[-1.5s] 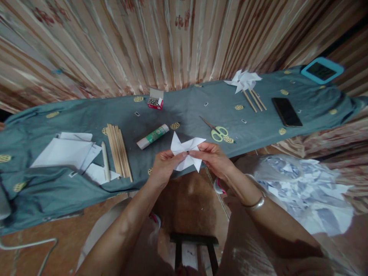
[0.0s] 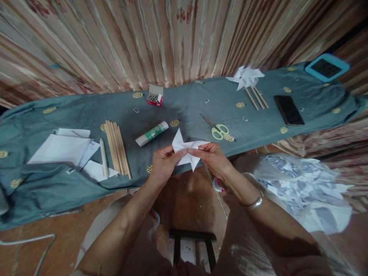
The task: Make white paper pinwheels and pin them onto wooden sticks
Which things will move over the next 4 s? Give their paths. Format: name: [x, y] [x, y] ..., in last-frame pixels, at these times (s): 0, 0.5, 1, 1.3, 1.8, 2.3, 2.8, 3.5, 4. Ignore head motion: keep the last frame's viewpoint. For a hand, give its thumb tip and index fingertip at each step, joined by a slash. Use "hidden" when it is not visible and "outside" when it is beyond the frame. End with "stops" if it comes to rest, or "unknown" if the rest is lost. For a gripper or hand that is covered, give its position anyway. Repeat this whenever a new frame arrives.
white paper pinwheel: [187, 150] [188, 149] [188, 148] [188, 149] [183, 149] [181, 147] stops
left hand: [192, 150]/[187, 150] [191, 149]/[187, 151] [191, 149]/[186, 149] [192, 150]/[186, 148] [189, 151]/[182, 147] [168, 143]/[174, 144] [126, 146]/[128, 140] [125, 150]/[123, 143] [122, 151]/[123, 144]
right hand: [187, 151]/[189, 152] [188, 150]/[192, 152] [187, 152]/[191, 153] [188, 151]/[189, 153] [184, 149]/[184, 150] [181, 146]/[183, 149] stops

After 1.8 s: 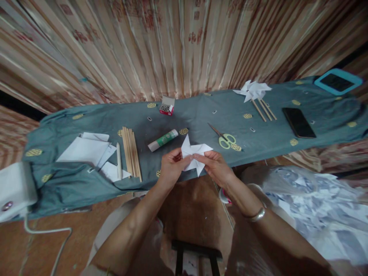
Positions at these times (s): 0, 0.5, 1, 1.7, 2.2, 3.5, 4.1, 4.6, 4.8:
white paper pinwheel: [192, 156] [190, 154] [190, 151] [191, 151] [190, 151] [191, 184] [184, 169] stops
wooden stick: hidden hidden hidden [136, 156] [136, 157] [182, 182] stops
left hand: [198, 157]/[191, 153] [179, 149]/[184, 150] [140, 150]/[142, 145] [137, 154]/[136, 147] [135, 154]/[136, 148] [186, 185]/[185, 184] [184, 182]/[185, 186] [183, 183]/[185, 188] [183, 183]/[184, 189]
right hand: [193, 155]/[193, 157] [190, 153]/[192, 156] [190, 151]/[193, 154] [190, 151]/[195, 155] [190, 151]/[195, 155] [194, 184]/[192, 184] [190, 167]/[186, 168] stops

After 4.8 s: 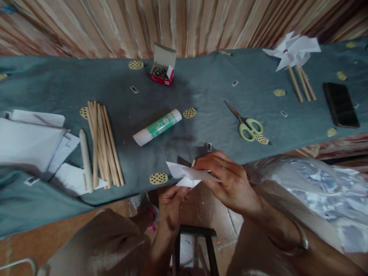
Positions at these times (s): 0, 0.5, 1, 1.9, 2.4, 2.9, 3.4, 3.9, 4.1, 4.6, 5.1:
white paper pinwheel: [189, 175] [189, 174] [192, 167] [193, 160] [192, 162] [192, 162] [193, 161] [205, 159] [223, 136] [233, 102] [219, 89]
wooden stick: [187, 182] [187, 182] [188, 191] [192, 216] [193, 218] [194, 216] [195, 220] [200, 215] [209, 198] [213, 160] [201, 150]
metal thumbtack: hidden hidden hidden hidden hidden hidden hidden [205, 159] [223, 136] [233, 102] [219, 89]
left hand: [187, 187]/[187, 191] [187, 188]/[188, 193] [188, 187]/[187, 191] [200, 208]/[193, 197] [203, 211]/[194, 198] [203, 208]/[194, 196] [205, 218]/[197, 200] [213, 226]/[203, 206] [226, 212]/[211, 188] [229, 169]/[211, 156] [215, 156]/[201, 145]
right hand: [201, 174]/[194, 174] [200, 173]/[195, 172] [196, 166]/[193, 166] [192, 162]/[199, 160] [194, 163]/[199, 160] [194, 163]/[199, 159] [193, 165]/[197, 160] [209, 156]/[207, 151] [267, 129]/[242, 127] [265, 122]/[247, 126] [247, 124]/[229, 131]

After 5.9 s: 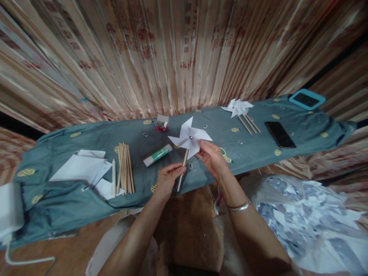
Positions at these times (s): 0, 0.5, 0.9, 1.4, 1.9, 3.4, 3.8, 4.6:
white paper pinwheel: [190, 137] [193, 138] [192, 138] [198, 143] [197, 141] [204, 147] [205, 149] [199, 143]
wooden stick: [184, 165] [185, 165] [184, 165] [187, 169] [186, 169] [188, 172] [189, 174] [186, 169]
metal thumbtack: [190, 137] [193, 138] [192, 138] [198, 143] [197, 141] [204, 147] [205, 149] [199, 143]
left hand: [188, 168]/[185, 164] [189, 168]/[185, 164] [188, 168]/[184, 165] [191, 172]/[187, 169] [191, 172]/[187, 168] [193, 176]/[190, 172] [193, 178]/[190, 174] [191, 172]/[187, 168]
right hand: [199, 141]/[197, 144] [200, 142]/[199, 143] [200, 142]/[198, 144] [213, 137]/[196, 145] [206, 141]/[199, 140] [221, 135]/[206, 142] [213, 142]/[207, 141] [207, 145]/[202, 139]

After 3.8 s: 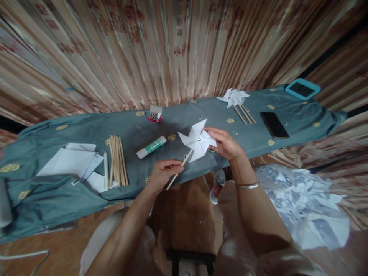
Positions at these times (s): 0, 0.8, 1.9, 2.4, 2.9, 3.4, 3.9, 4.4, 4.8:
white paper pinwheel: [198, 140] [192, 134] [184, 129] [184, 128] [190, 131] [187, 130] [186, 128] stops
wooden stick: [182, 165] [180, 161] [176, 157] [175, 156] [179, 159] [178, 157] stops
metal thumbtack: [198, 140] [192, 134] [184, 129] [184, 128] [190, 131] [187, 130] [186, 128] stops
left hand: [187, 168]/[184, 165] [185, 163]/[181, 160] [181, 159]/[177, 156] [180, 159]/[176, 156] [183, 162]/[179, 158] [182, 160]/[178, 156] [181, 159]/[177, 155] stops
right hand: [206, 132]/[201, 132] [200, 135]/[196, 130] [195, 137]/[194, 142] [206, 131]/[204, 139] [203, 129]/[203, 136] [199, 132]/[200, 139] [196, 134]/[198, 140] [190, 138]/[190, 143] [184, 141]/[184, 146]

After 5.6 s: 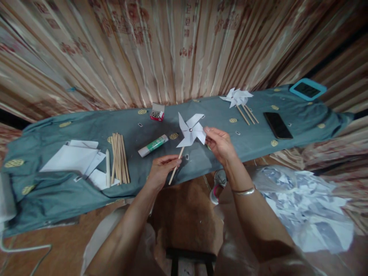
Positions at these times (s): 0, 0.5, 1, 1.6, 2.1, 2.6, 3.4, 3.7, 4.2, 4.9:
white paper pinwheel: [190, 130] [189, 128] [187, 128] [185, 126] [183, 126] [188, 129] [185, 126] stops
metal thumbtack: [190, 130] [189, 128] [187, 128] [185, 126] [183, 126] [188, 129] [185, 126] stops
right hand: [204, 129]/[204, 132] [201, 132]/[201, 135] [197, 134]/[197, 138] [191, 139]/[192, 141] [195, 135]/[193, 143] [202, 131]/[203, 133] [195, 136]/[196, 139] [191, 139]/[193, 142] [186, 141]/[188, 146] [180, 145]/[184, 149]

